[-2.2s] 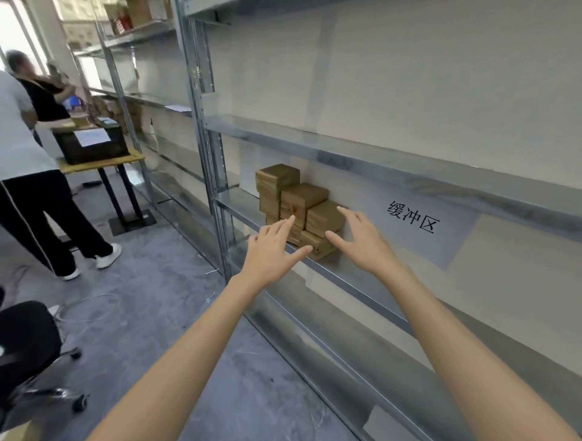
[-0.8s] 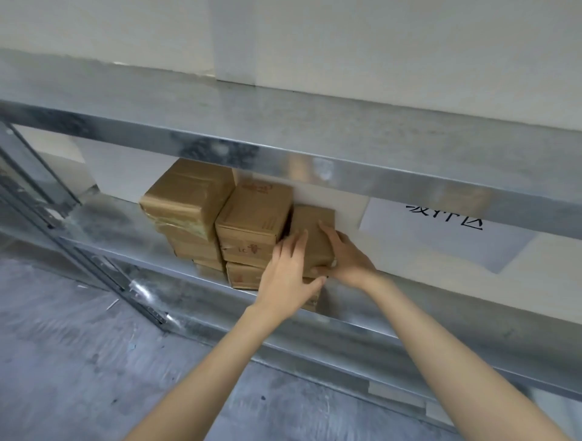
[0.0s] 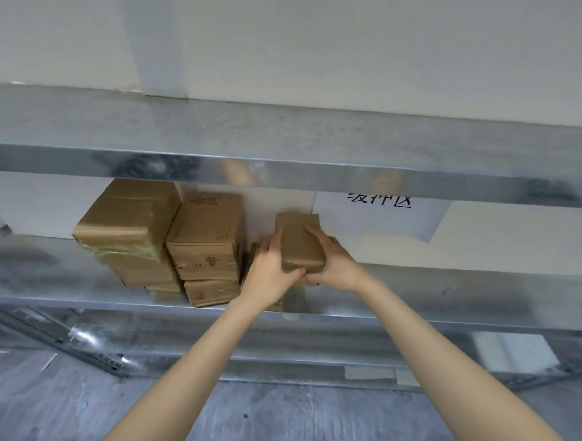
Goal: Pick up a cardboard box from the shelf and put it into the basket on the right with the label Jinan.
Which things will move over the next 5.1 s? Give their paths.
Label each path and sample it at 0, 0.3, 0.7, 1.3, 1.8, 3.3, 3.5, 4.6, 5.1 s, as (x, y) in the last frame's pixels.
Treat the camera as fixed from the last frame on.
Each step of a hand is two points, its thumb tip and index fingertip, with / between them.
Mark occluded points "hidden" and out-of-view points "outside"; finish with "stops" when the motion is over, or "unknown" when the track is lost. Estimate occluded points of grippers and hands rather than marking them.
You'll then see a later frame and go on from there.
small cardboard box with green Jinan note: (300, 243) (403, 259) outside hidden hidden hidden hidden outside outside
left hand: (304, 270)/(278, 227) (409, 258)/(381, 224) outside unknown
right hand: (295, 282)/(307, 224) (397, 286)/(431, 233) outside unknown

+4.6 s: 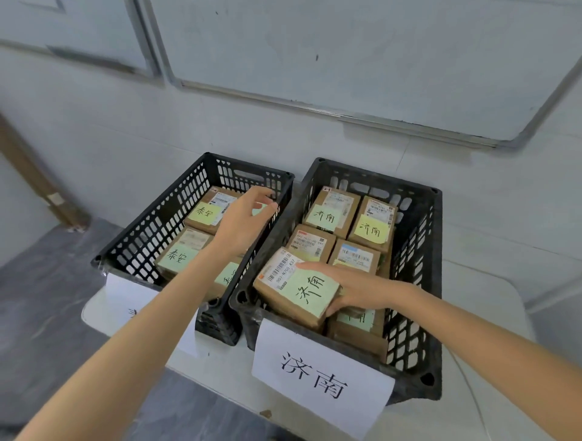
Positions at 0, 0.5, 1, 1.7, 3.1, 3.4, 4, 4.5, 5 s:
small cardboard box with green Jinan note: (296, 287) (297, 294) (294, 294) (295, 302) (301, 337) (301, 337) hidden hidden hidden
left hand: (274, 202)/(272, 192) (265, 204)/(263, 193) (267, 207)/(266, 197) (285, 214)/(282, 200) (204, 258)/(189, 208) outside unknown
right hand: (325, 314)/(297, 264) (330, 312)/(294, 269) (323, 311)/(295, 272) (327, 309)/(295, 284) (251, 266)/(264, 208) outside unknown

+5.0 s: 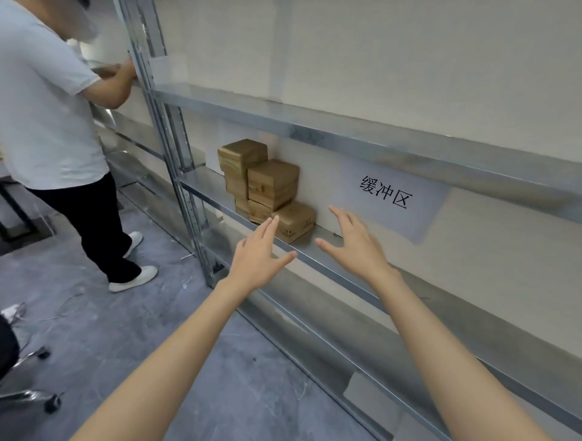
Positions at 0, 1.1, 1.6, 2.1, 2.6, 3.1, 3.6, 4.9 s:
small cardboard box with yellow Jinan note: (294, 221) (292, 213) (297, 219) (315, 219) (444, 265) hidden hidden hidden
left hand: (296, 248)/(276, 212) (283, 222)/(283, 197) (287, 229)/(290, 205) (306, 232)/(312, 209) (437, 266)/(449, 243) unknown
right hand: (317, 237)/(331, 204) (279, 230)/(302, 209) (291, 236)/(304, 210) (303, 234)/(327, 211) (419, 284)/(519, 254) unknown

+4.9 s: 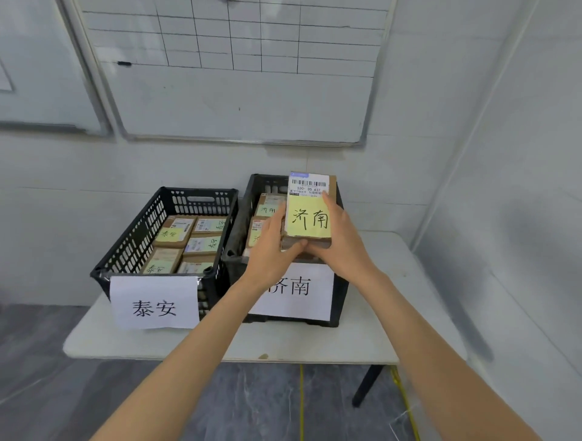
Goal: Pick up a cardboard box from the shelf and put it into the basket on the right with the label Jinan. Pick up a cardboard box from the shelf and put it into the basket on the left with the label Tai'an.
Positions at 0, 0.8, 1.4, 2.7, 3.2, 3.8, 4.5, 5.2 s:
small cardboard box with yellow Jinan note: (310, 211) (304, 194) (308, 222) (314, 251) (319, 250) (319, 250) (319, 250) hidden
left hand: (304, 239)/(291, 197) (290, 202)/(283, 189) (281, 196)/(274, 183) (278, 198)/(269, 183) (279, 196)/(273, 179) (270, 186)/(254, 164) (114, 267)/(31, 236) unknown
right hand: (296, 241)/(324, 189) (304, 222)/(311, 186) (330, 244)/(306, 209) (335, 261)/(301, 246) (328, 241)/(304, 225) (286, 190)/(295, 161) (140, 254)/(136, 199) unknown

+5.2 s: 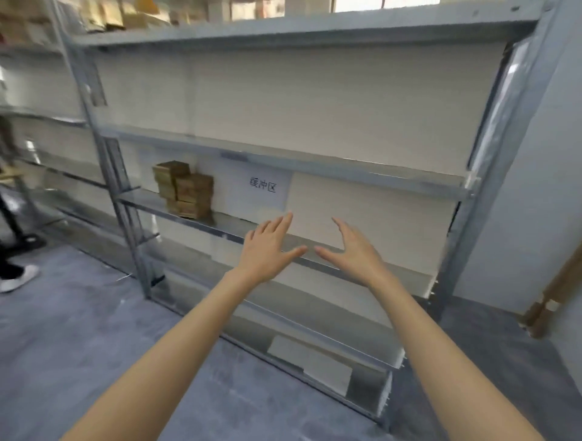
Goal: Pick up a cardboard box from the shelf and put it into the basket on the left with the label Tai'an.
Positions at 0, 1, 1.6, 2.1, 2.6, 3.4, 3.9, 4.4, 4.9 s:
wider cardboard box with green Tai'an note: (195, 188) (195, 188) (195, 188) (195, 188) (198, 187) (206, 189) (250, 194) (313, 222) (460, 296)
left hand: (306, 242)/(289, 207) (151, 186)/(135, 167) (177, 175)/(167, 159) (186, 180)/(181, 165) (189, 184)/(186, 168) (194, 186)/(194, 172) (236, 189)/(239, 178) (288, 199)/(314, 198) (426, 278)/(453, 265)
right hand: (315, 246)/(333, 215) (157, 184)/(170, 168) (182, 176)/(193, 166) (185, 187)/(199, 174) (189, 190)/(201, 178) (195, 190)/(208, 177) (227, 197)/(259, 179) (286, 218)/(332, 217) (420, 302)/(487, 331)

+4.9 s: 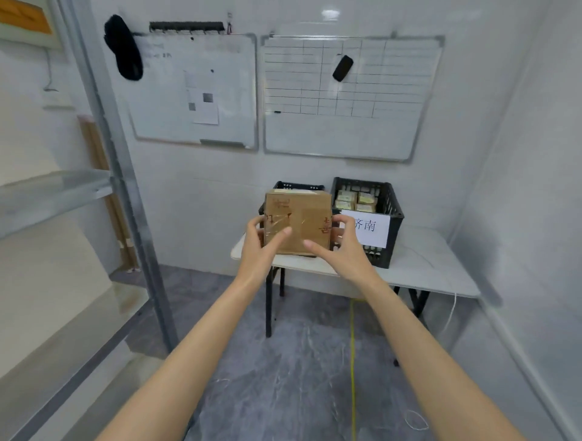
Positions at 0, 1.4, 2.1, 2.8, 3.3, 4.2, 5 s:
wider cardboard box with green Tai'an note: (298, 222) (348, 164) (310, 160) (294, 171) (309, 189) (310, 190) (312, 173)
left hand: (290, 229)/(270, 214) (348, 180)/(331, 165) (311, 172)/(297, 155) (292, 180)/(286, 170) (307, 194)/(302, 185) (309, 194)/(303, 186) (270, 175)/(255, 164)
right hand: (303, 242)/(329, 219) (347, 180)/(360, 161) (308, 174)/(315, 158) (299, 179)/(305, 166) (317, 183)/(323, 176) (314, 187)/(317, 176) (273, 178)/(271, 165)

